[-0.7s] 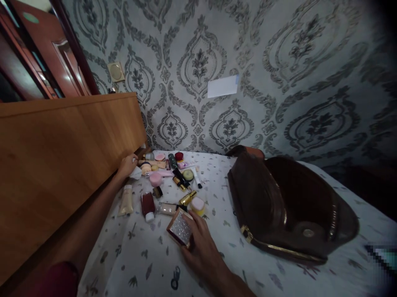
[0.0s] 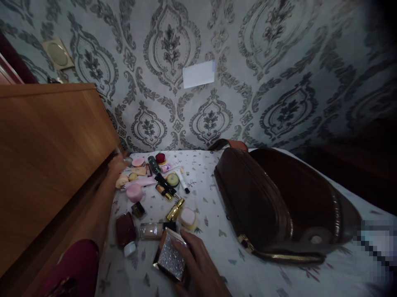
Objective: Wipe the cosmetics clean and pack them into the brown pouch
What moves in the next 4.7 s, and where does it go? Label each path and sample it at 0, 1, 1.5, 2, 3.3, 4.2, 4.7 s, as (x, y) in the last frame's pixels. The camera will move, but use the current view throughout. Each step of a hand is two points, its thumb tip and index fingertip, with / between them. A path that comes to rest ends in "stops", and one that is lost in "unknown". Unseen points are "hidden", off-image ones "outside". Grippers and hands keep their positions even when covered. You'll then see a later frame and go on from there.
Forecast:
glittery square compact: (172, 255) (164, 246) (168, 280) (169, 268) (151, 250) hidden hidden
white wipe: hidden hidden hidden hidden (155, 291) (161, 296) outside
left hand: (130, 162)/(123, 158) (163, 292)/(162, 258) outside outside/(161, 247) (164, 243)/(160, 234) outside/(179, 283) outside/(166, 277)
right hand: (185, 280)/(172, 242) (186, 273)/(173, 251) outside/(186, 293) outside/(184, 290) outside/(179, 295) outside outside

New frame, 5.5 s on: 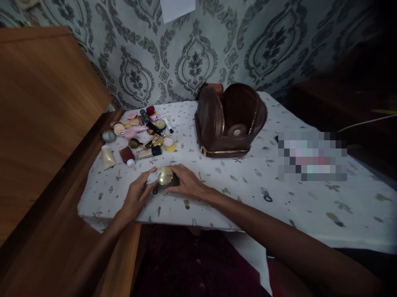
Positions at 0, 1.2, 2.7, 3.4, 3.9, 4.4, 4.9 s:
frosted jar with gold lid: (165, 177) (166, 177) (177, 174) (176, 181) (171, 186) (166, 179) (179, 172)
white wipe: (153, 177) (160, 187) (167, 179) (162, 172) (158, 174) (158, 161) (174, 179)
left hand: (155, 182)/(158, 169) (153, 194)/(166, 186) (165, 185)/(170, 171) (170, 170)/(167, 178) (169, 170)/(170, 176) (167, 162)/(165, 165) (177, 186)/(176, 169)
right hand: (164, 192)/(162, 171) (165, 190)/(161, 169) (175, 189)/(171, 170) (178, 189)/(175, 177) (182, 194)/(169, 175) (174, 188)/(168, 167) (176, 184)/(171, 166)

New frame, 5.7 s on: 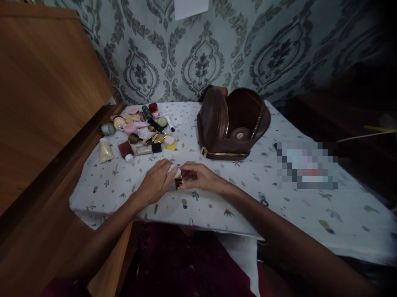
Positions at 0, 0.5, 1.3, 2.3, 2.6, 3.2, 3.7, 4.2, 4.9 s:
frosted jar with gold lid: (181, 177) (172, 181) (177, 176) (174, 177) (170, 181) (172, 188) (170, 186) (176, 173) (174, 175)
white wipe: (175, 172) (173, 177) (171, 186) (166, 178) (161, 170) (161, 179) (159, 185) (165, 168) (164, 164)
left hand: (175, 167)/(176, 173) (167, 163)/(160, 176) (167, 191)/(178, 180) (168, 179)/(172, 171) (169, 167)/(169, 176) (168, 176)/(167, 184) (170, 171)/(173, 175) (176, 166)/(175, 166) (175, 157)/(174, 167)
right hand: (180, 189)/(177, 176) (181, 189)/(175, 172) (179, 179)/(172, 167) (176, 178)/(173, 167) (176, 187)/(172, 171) (175, 200)/(169, 180) (178, 194)/(169, 176) (177, 184)/(175, 165) (179, 185)/(176, 165)

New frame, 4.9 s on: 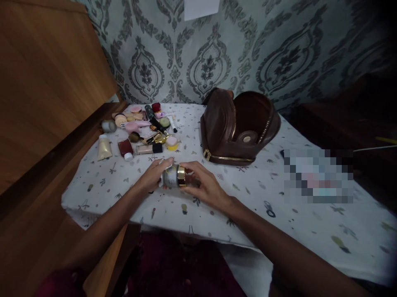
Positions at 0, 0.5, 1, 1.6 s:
frosted jar with gold lid: (174, 177) (181, 169) (182, 166) (185, 166)
white wipe: (164, 164) (166, 173) (169, 167) (170, 169)
left hand: (177, 157)/(175, 169) (170, 151)/(177, 166) (173, 166)/(178, 150) (184, 176)/(177, 150)
right hand: (179, 189)/(177, 166) (184, 176)/(182, 161) (183, 173)/(184, 162) (194, 161)/(189, 170)

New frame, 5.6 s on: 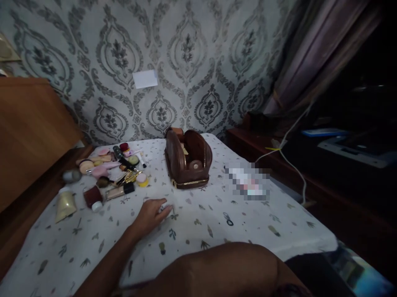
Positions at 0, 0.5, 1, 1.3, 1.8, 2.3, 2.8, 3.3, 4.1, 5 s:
frosted jar with gold lid: (72, 176) (72, 176) (73, 175) (73, 174) (73, 173) (94, 173) (141, 208) (144, 211) (141, 211) (145, 210)
white wipe: hidden hidden hidden hidden hidden hidden hidden (133, 208) (134, 203) (139, 217)
left hand: (171, 206)/(163, 216) (146, 194)/(147, 196) (76, 176)/(76, 180) (76, 173)/(66, 169) (79, 175)/(72, 170) (95, 182)/(94, 165) (123, 223)/(145, 209) (134, 206)/(138, 199) (137, 199)/(137, 206) (137, 224)/(148, 213)

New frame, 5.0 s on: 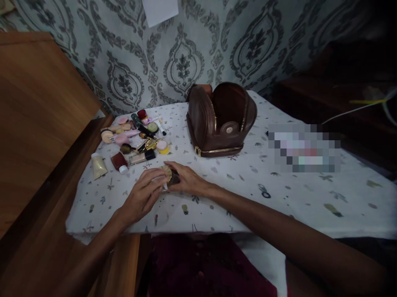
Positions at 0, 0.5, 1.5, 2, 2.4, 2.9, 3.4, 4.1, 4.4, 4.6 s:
white wipe: (163, 181) (169, 180) (180, 178) (152, 180) (150, 180) (155, 179) (161, 181) (156, 174) (158, 172) (159, 177)
left hand: (162, 188)/(172, 179) (181, 174)/(175, 174) (179, 180)/(174, 183) (153, 179)/(149, 170) (151, 176)/(152, 172) (156, 181)/(160, 175) (158, 185)/(166, 179) (160, 174)/(162, 168) (162, 172)/(164, 167) (165, 176)/(168, 169)
right hand: (165, 191)/(162, 161) (166, 189)/(167, 151) (170, 184)/(161, 171) (163, 192)/(159, 169) (160, 186)/(156, 167) (167, 185)/(160, 165) (173, 185)/(166, 165) (177, 189)/(166, 170) stops

